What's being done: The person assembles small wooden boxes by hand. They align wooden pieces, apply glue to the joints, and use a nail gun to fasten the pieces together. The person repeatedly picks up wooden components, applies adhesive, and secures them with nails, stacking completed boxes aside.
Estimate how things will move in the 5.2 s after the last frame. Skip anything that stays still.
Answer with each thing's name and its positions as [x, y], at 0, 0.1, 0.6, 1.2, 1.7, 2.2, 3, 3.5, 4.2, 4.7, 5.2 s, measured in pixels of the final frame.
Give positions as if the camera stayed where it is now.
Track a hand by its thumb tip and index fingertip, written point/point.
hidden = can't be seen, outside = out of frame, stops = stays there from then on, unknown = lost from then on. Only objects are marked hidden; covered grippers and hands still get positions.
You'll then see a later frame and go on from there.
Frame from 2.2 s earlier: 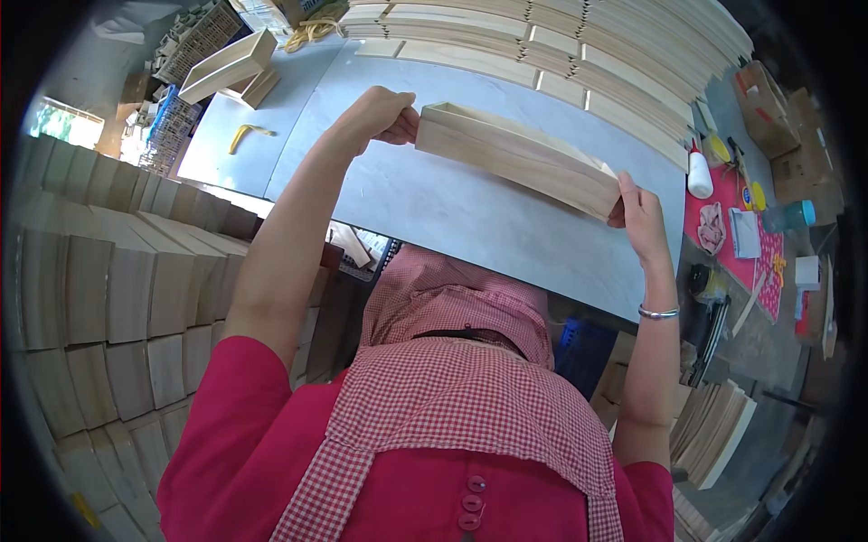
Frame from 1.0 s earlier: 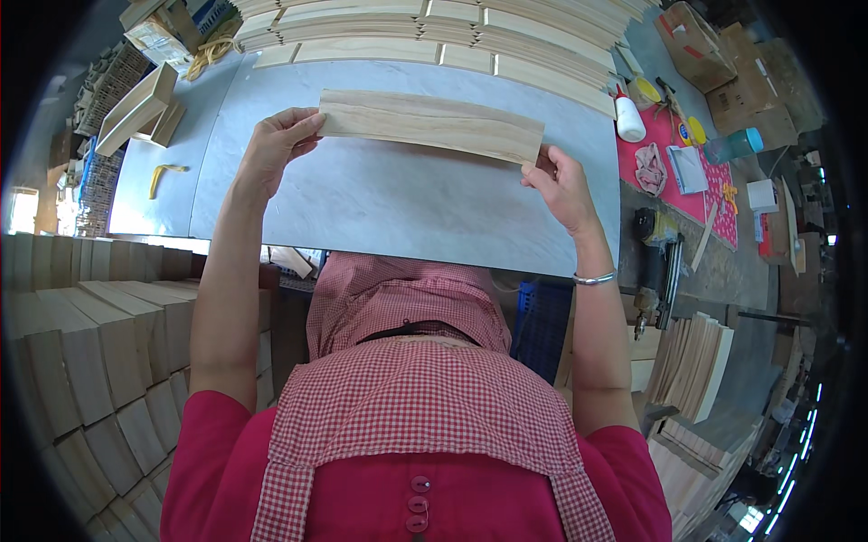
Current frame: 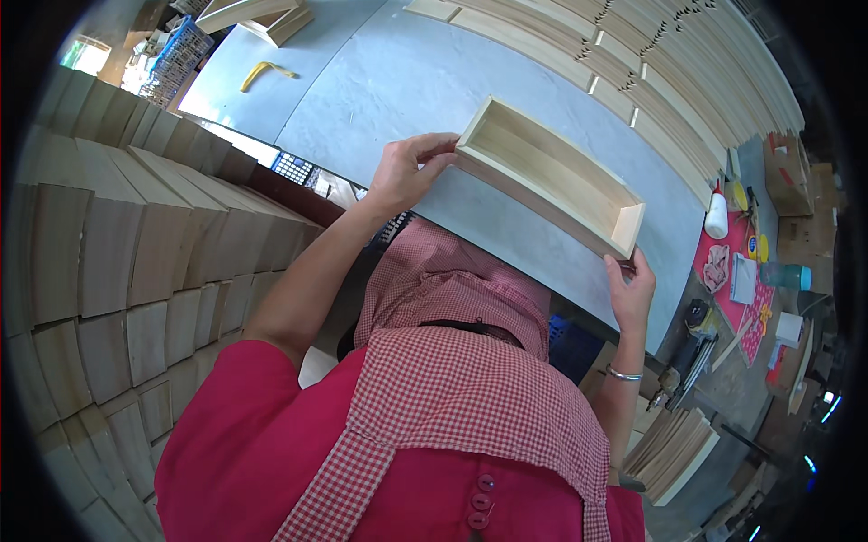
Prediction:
open wooden box with bottom: [549, 179] [550, 176] [592, 173] [600, 213] [600, 215] [600, 215] [608, 206] [584, 171] [566, 164] stops
yellow pneumatic nail gun: [697, 336] [697, 336] [697, 336] [697, 336] [697, 336] [697, 336] [698, 328] [715, 334] [644, 275] [636, 263] [673, 269]
left hand: [450, 155]/[459, 135] [449, 153]/[458, 136] [520, 170]/[526, 137] [517, 259]/[546, 216] [516, 252]/[546, 221] [517, 251]/[553, 219] [533, 234]/[567, 251] [568, 257]/[591, 219] [540, 241]/[584, 198] [536, 240]/[583, 198] [532, 244]/[575, 179]
right hand: [610, 256]/[621, 240] [613, 253]/[620, 242] [667, 236]/[660, 232] [676, 254]/[690, 251] [524, 252]/[555, 247] [523, 245]/[550, 245] [679, 341]/[705, 341] [695, 341]/[704, 343] [630, 324]/[670, 278] [615, 311]/[662, 268] [650, 301]/[676, 274]

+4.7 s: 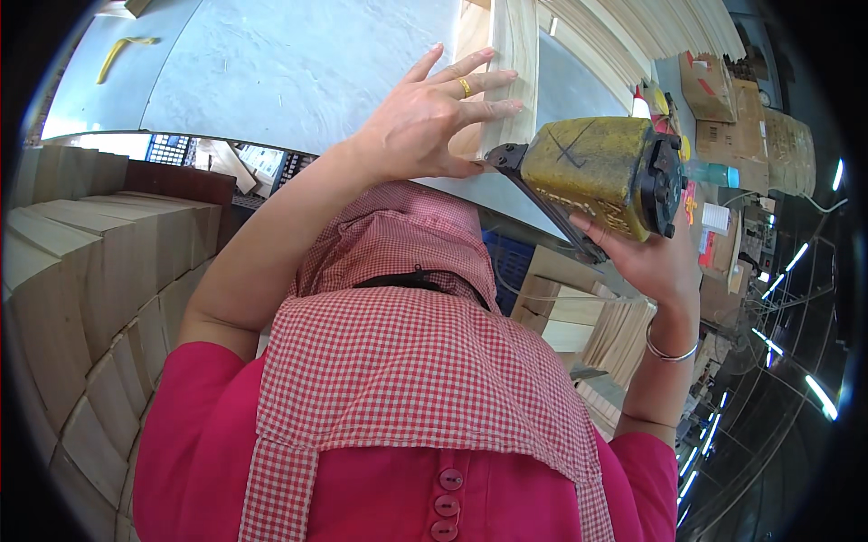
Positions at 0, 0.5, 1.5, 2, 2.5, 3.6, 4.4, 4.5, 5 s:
open wooden box with bottom: [496, 75] [500, 78] [470, 68] [474, 67] [454, 71] [461, 72] [461, 72] [462, 73] [452, 59]
yellow pneumatic nail gun: [594, 176] [635, 181] [637, 209] stops
yellow putty jar lid: [659, 100] [659, 100] [659, 100] [659, 100] [665, 103] [624, 134] stops
small metal putty knife: hidden hidden hidden hidden hidden [651, 101] [673, 111] [681, 110] [577, 114]
left hand: [467, 160]/[522, 110] [463, 166]/[512, 90] [429, 75]/[449, 63] [409, 118]/[461, 18] [417, 130]/[446, 31] [431, 117]/[455, 32] [434, 116]/[449, 32] [433, 111]/[459, 34] [445, 86]/[463, 18]
right hand: [579, 227]/[621, 179] [615, 213]/[633, 183] [625, 223]/[632, 219] [663, 131]/[667, 133] [662, 108]/[663, 107] [655, 105]/[655, 106] [675, 116]/[667, 117] [680, 113]/[671, 115] [580, 136]/[582, 113]

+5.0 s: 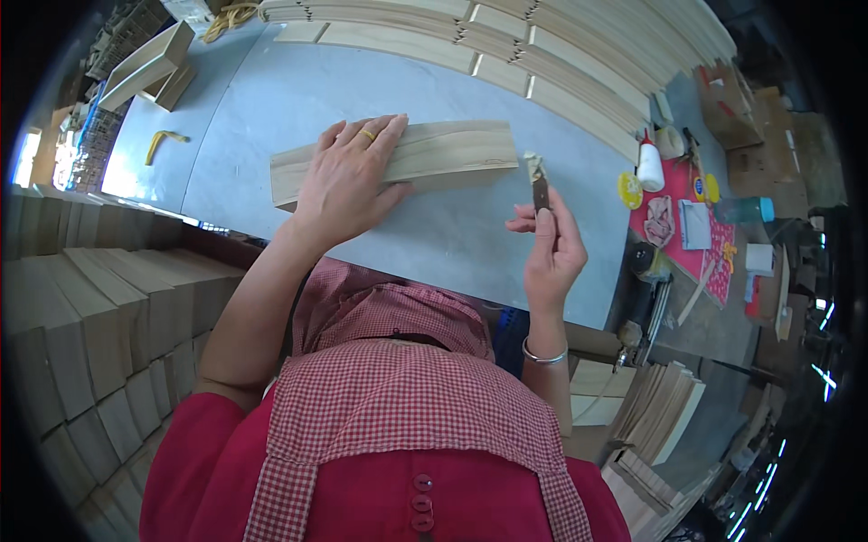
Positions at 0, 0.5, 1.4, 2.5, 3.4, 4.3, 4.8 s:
small metal putty knife: [538, 187] [517, 183] [507, 181] [514, 176] [523, 178] [696, 161] [689, 154]
right hand: [543, 211]/[545, 185] [523, 207]/[525, 181] [509, 216]/[515, 191] [519, 209]/[523, 179] [522, 211]/[528, 187] [689, 171]/[688, 166] [680, 154]/[684, 164]

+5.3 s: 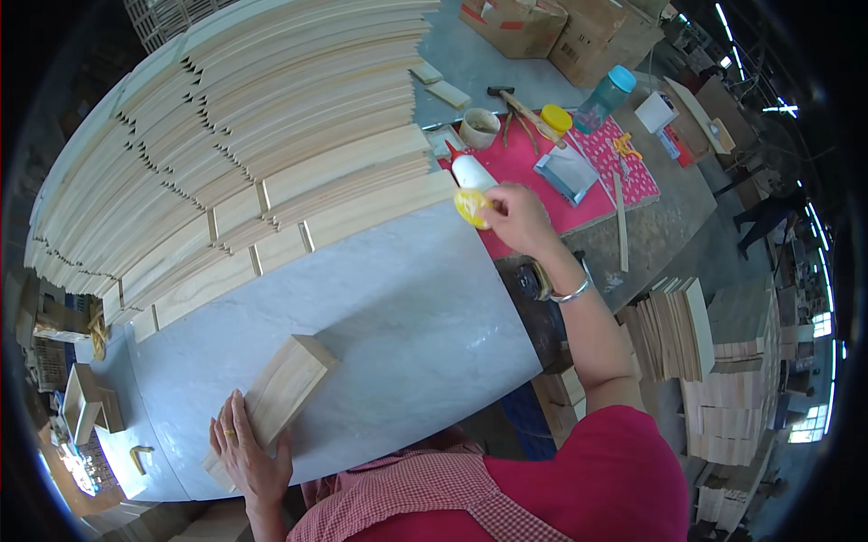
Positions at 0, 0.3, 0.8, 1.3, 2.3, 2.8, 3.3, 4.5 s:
open wooden box with bottom: [278, 400] [279, 401] [280, 403] [272, 416] [282, 406] [290, 440] [212, 440] hidden
yellow putty jar lid: [473, 207] [494, 104] [478, 118] hidden hidden hidden hidden hidden
left hand: [281, 439]/[233, 394] [283, 439]/[234, 396] [284, 438]/[236, 397] [285, 434]/[245, 392] [244, 458]/[227, 447] [210, 477]/[210, 454] [182, 534]/[143, 504] unknown
right hand: [483, 212]/[484, 203] [501, 121]/[500, 118] [488, 134]/[490, 131] [437, 157]/[434, 145] [325, 374]/[338, 363] [347, 395]/[344, 386] [281, 440]/[285, 418] unknown

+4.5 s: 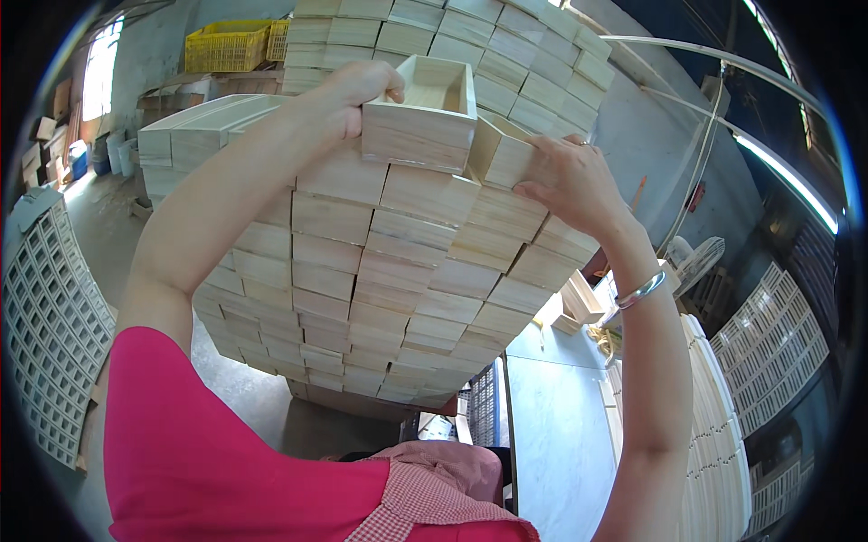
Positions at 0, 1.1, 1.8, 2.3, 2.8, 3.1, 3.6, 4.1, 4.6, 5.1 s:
open wooden box with bottom: [423, 115] [437, 137] [440, 143] hidden hidden hidden hidden hidden hidden hidden
grooved wooden strip that folds into a frame: hidden hidden hidden hidden [623, 490] [611, 490] [597, 517] [604, 531] [602, 518] [606, 504]
left hand: [400, 95]/[405, 91] [421, 102]/[422, 98] [423, 103]/[428, 95] [310, 151]/[318, 139] [526, 419]/[510, 434] [563, 461]/[548, 466] [587, 414]/[616, 423] [572, 401]/[569, 399] [566, 391]/[564, 391] [559, 404]/[560, 403]
right hand: [524, 191]/[536, 145] [531, 196]/[546, 159] [522, 190]/[533, 153] [628, 246]/[644, 219] outside outside outside outside outside outside/[573, 541]

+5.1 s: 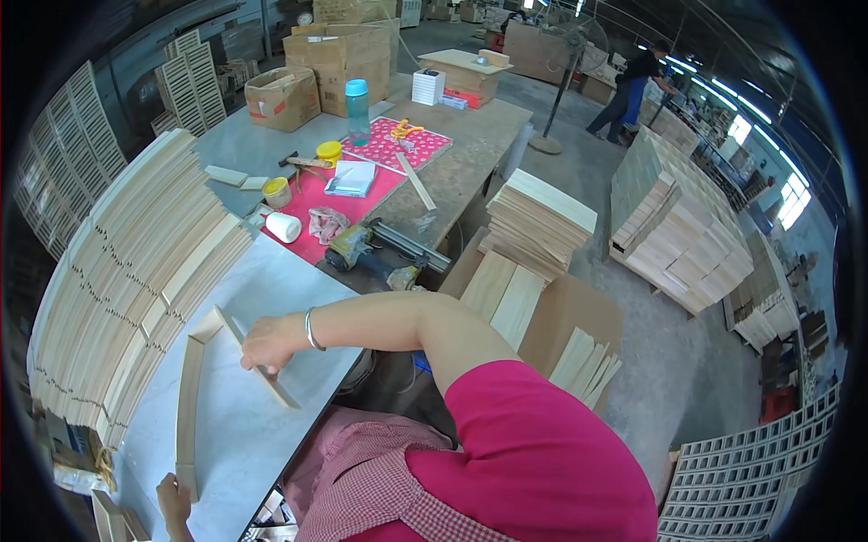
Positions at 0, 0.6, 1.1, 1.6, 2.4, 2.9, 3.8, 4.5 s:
yellow pneumatic nail gun: [373, 252] [373, 252] [373, 252] [373, 252] [373, 252] [373, 252] [372, 250] [330, 338]
grooved wooden strip that folds into a frame: [203, 346] [213, 393] [219, 398] [220, 398] [219, 395] [229, 389] [221, 377] [216, 368]
left hand: [180, 488]/[179, 487] [198, 467]/[181, 454] [199, 442]/[186, 428] [239, 460]/[192, 432] [234, 466]/[195, 436] [228, 462]/[197, 442] [229, 449]/[191, 428] [239, 429]/[197, 416]
right hand: [276, 372]/[256, 367] [257, 438]/[248, 421] [247, 427]/[241, 410] [246, 426]/[239, 408] [224, 464]/[221, 450] [233, 477]/[226, 469] [377, 279]/[382, 252] [339, 387]/[336, 364]

